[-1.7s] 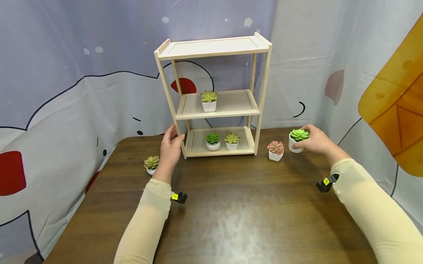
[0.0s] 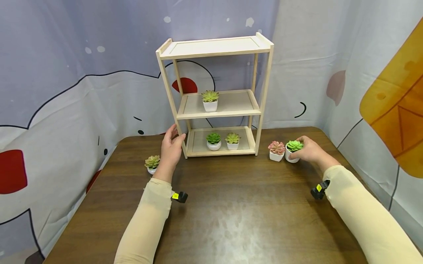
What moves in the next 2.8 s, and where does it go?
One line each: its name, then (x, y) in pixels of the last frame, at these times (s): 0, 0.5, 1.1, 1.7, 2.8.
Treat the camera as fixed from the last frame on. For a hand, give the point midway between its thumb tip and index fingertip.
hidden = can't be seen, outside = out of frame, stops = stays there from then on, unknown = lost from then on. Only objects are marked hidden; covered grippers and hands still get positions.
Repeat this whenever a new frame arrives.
left hand: (178, 128) (178, 129) (178, 128) (176, 128) (200, 93)
right hand: (289, 149) (288, 151) (287, 148) (280, 120) (254, 124)

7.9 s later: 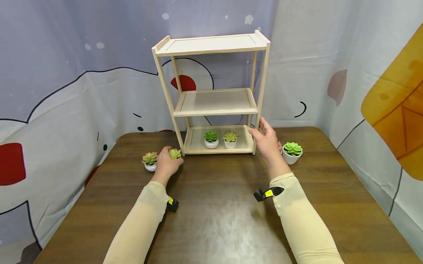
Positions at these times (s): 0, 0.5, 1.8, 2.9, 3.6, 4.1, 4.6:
left hand: (175, 152) (175, 152) (177, 122) stops
right hand: (252, 122) (252, 122) (230, 131) (228, 136) stops

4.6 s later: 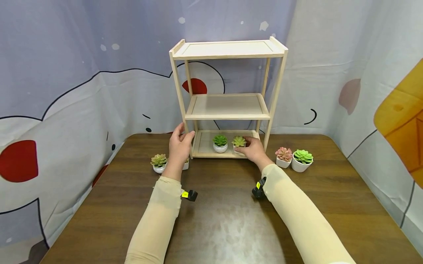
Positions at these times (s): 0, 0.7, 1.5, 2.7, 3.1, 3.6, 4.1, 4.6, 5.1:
yellow-green succulent in square white pot: (239, 144) (239, 143) (243, 144) (297, 161) (298, 167) (296, 172) stops
right hand: (235, 143) (235, 142) (239, 144) (292, 160) (294, 165) (291, 170) stops

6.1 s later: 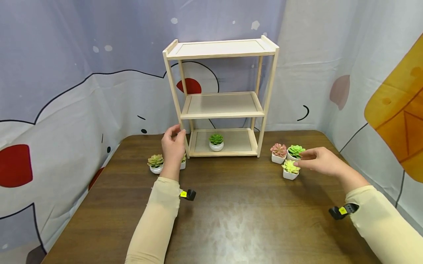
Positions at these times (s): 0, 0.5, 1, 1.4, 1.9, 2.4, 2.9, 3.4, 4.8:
small green succulent in round white pot: (216, 142) (216, 142) (216, 141) (216, 142) (216, 142) (216, 142) (216, 142) (217, 141) (181, 152)
left hand: (183, 128) (204, 137) (209, 140) (211, 141) (213, 142) (216, 146) (216, 145) (217, 143) (183, 153)
right hand: (292, 158) (279, 111) (269, 86) (262, 89) (262, 90) stops

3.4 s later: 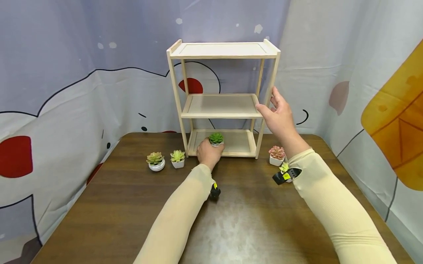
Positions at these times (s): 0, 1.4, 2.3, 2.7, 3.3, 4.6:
small green succulent in round white pot: (216, 141) (181, 150) (164, 174) stops
left hand: (216, 143) (183, 151) (166, 176) (165, 175) (162, 172) (158, 174)

